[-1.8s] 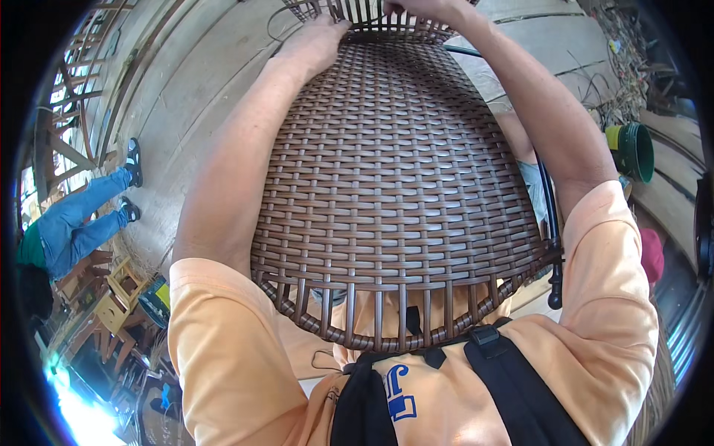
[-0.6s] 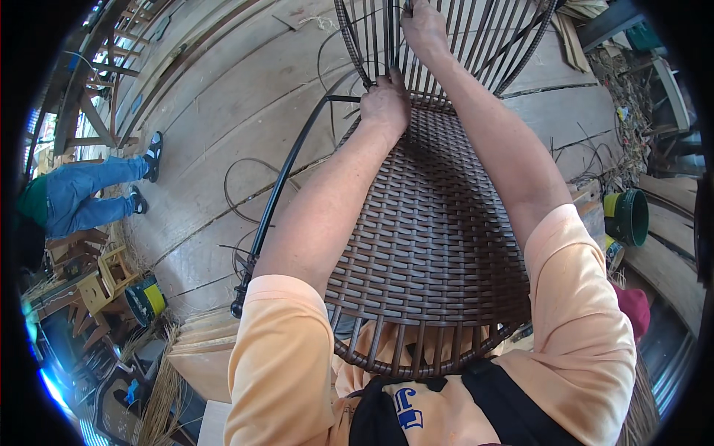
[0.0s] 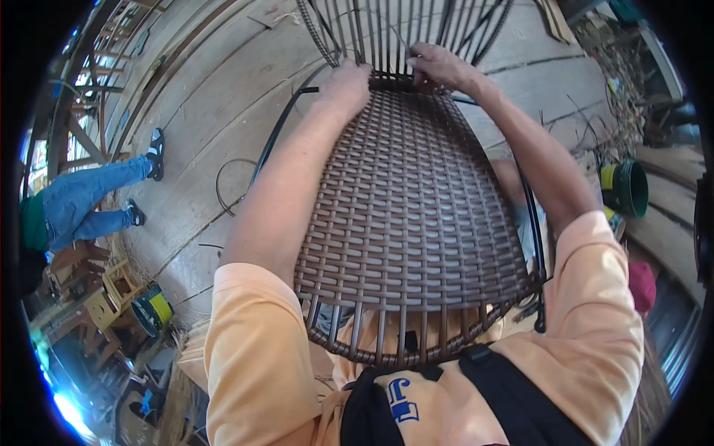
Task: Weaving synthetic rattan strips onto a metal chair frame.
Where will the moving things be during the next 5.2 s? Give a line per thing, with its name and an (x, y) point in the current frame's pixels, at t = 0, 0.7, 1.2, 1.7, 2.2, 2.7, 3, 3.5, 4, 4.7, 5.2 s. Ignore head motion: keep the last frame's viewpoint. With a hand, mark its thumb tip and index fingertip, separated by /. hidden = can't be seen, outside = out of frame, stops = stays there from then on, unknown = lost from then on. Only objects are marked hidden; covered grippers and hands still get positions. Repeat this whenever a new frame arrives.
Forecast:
metal chair with brown rattan weave: (407, 173) (410, 170) (411, 170) (419, 167) (426, 172) (424, 172) (420, 174) (428, 175) (418, 177) (413, 175) (421, 181)
long brown synthetic rattan strip: (396, 33) (222, 60) (300, 31) (301, 26) (304, 25) (305, 24) outside (306, 16) (306, 14) (420, 1) (311, 1)
left hand: (361, 81)/(366, 75) (379, 72)/(381, 52) (382, 77)/(380, 66) (400, 80)/(394, 61) (415, 80)/(413, 55) (413, 82)/(415, 68) (415, 85)/(418, 75) (434, 86)/(426, 70) (424, 85)/(429, 71) (422, 88)/(431, 72) (431, 85)/(428, 71)
right hand: (404, 58)/(410, 62) (397, 3)/(393, 8) (402, 1)/outside outside outside (439, 15)/outside (469, 72)/(473, 71) outside (437, 29)/(452, 17) (449, 67)/(452, 61) (450, 8)/(448, 3)

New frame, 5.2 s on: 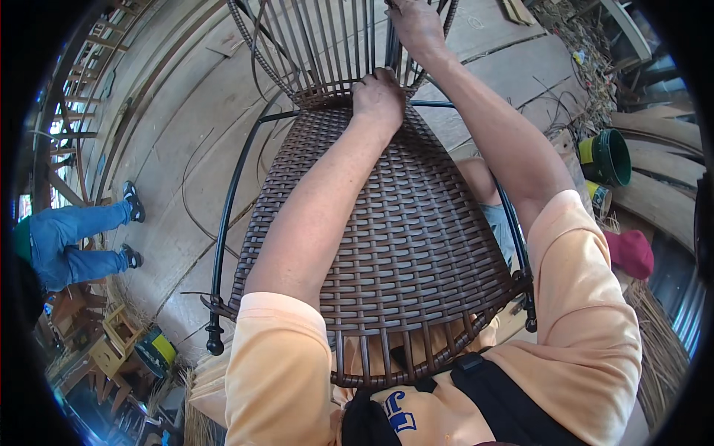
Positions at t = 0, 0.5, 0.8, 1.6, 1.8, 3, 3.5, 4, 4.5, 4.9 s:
metal chair with brown rattan weave: (390, 195) (396, 191) (379, 191) (383, 192) (384, 178) (399, 163) (538, 430) (538, 430) (538, 430) (347, 166)
long brown synthetic rattan strip: (257, 28) outside outside outside outside (577, 164) (619, 153) hidden (586, 124) (493, 81)
left hand: (389, 93)/(384, 79) (391, 100)/(381, 87) (377, 92)/(382, 84) (396, 88)/(390, 84) (395, 93)/(390, 81) (436, 84)/(439, 75) (669, 205)/(670, 201) (562, 104)/(546, 98) (593, 122)/(590, 81) (253, 103)/(255, 116)
right hand: (397, 10)/(395, 6) (405, 19)/(415, 12) (426, 61)/(430, 63) (404, 20)/(408, 23) (405, 10)/(410, 15) unknown

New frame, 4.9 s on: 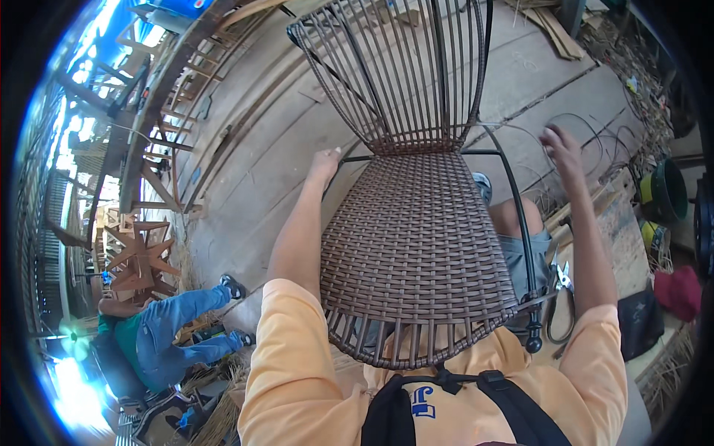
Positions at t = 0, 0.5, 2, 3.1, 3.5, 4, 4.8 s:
metal chair with brown rattan weave: (415, 206) (417, 217) (431, 240) (434, 255) (434, 260) (431, 257) (443, 252)
long brown synthetic rattan strip: (513, 126) (520, 121) (536, 165) stops
left hand: (339, 148)/(340, 159) (368, 144)/(370, 147) (398, 140)/(411, 129) (405, 139)/(413, 137) (406, 141)/(415, 139) (426, 136)/(437, 120) (437, 140)/(448, 131)
right hand: (551, 130)/(546, 125) (482, 121)/(483, 118) (486, 136)/(493, 140) (441, 144)/(435, 139) (441, 143)/(440, 140) (444, 147)/(435, 136) (466, 138)/(469, 139)

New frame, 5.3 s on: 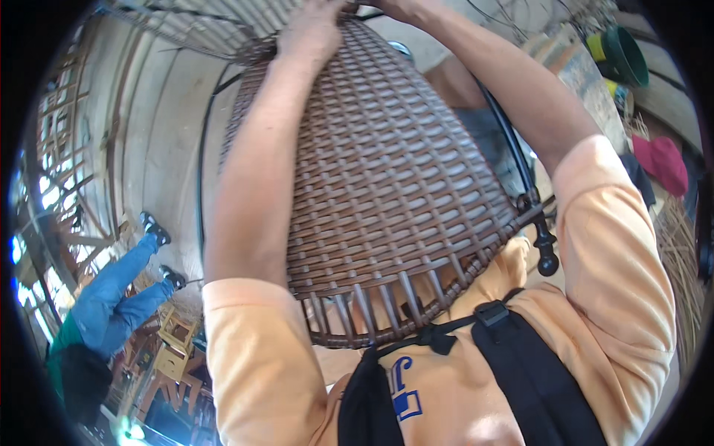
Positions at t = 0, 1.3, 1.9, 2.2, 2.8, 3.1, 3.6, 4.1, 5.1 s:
metal chair with brown rattan weave: (368, 156) (347, 168) (327, 137) (319, 141) (318, 126) (315, 116) (164, 103) (154, 45) (154, 52)
left hand: (325, 22)/(336, 4) (241, 62)/(252, 51) (201, 84)/(202, 77) (230, 118)/(231, 108) (434, 298)/(452, 256) (426, 296)/(453, 257) (94, 321)/(64, 321) unknown
right hand: (372, 0)/(384, 6) (272, 43)/(267, 42) (293, 20)/(270, 15) outside outside outside outside outside outside

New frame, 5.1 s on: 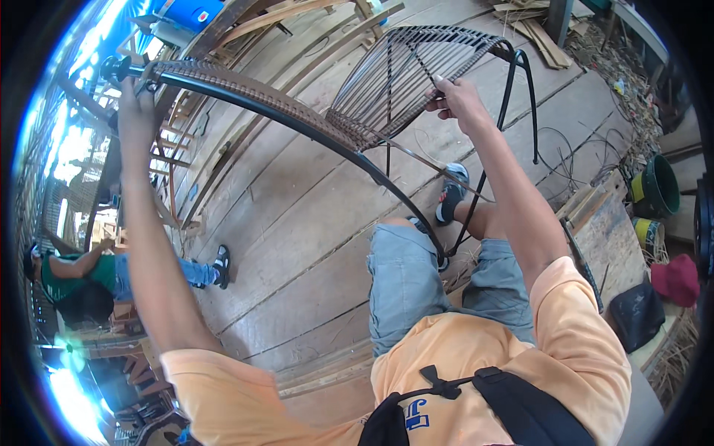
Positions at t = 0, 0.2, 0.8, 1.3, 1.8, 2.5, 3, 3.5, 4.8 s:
long brown synthetic rattan strip: (430, 164) (430, 164) (380, 132) (367, 144) (374, 151) (375, 139) (373, 133) (375, 115) (370, 105)
left hand: (143, 94)/(139, 85) (286, 162)/(290, 147) (341, 145)/(361, 119) (349, 142)/(361, 126) (347, 142)/(362, 125) (356, 135)/(363, 124) (370, 137)/(360, 128) (371, 138)/(360, 126) (371, 137)/(368, 122)
right hand: (434, 77)/(432, 89) (424, 71)/(423, 85) (390, 125)/(401, 136) (381, 156)/(384, 165) (395, 162)/(400, 180) (384, 135)/(401, 149) (386, 132)/(404, 141) (398, 122)/(394, 128) (390, 122)/(395, 106)

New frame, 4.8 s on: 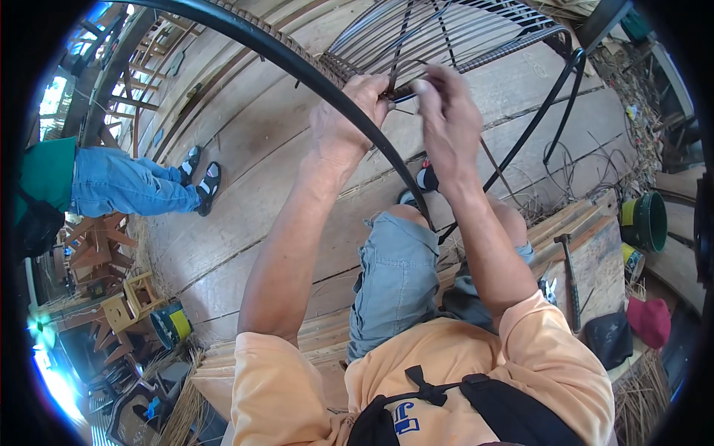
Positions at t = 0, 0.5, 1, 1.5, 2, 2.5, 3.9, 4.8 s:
metal chair with brown rattan weave: (340, 72) (355, 82) (355, 82) (355, 82) (355, 82) (355, 82) (355, 82) (345, 67)
long brown synthetic rattan strip: (418, 64) (447, 93) (467, 65) (461, 63) (483, 94) (577, 254) (423, 108) (571, 83)
left hand: (386, 102)/(386, 82) (369, 126)/(371, 110) (396, 140)/(399, 151) (382, 127)/(389, 149) (381, 138)/(387, 161) (378, 137)/(388, 161) (364, 171)/(366, 171) (383, 106)/(369, 94)
right hand: (421, 90)/(431, 70) (444, 119)/(440, 106) (415, 178)/(415, 191) (437, 166)/(430, 178) (527, 116)/(511, 114) unknown

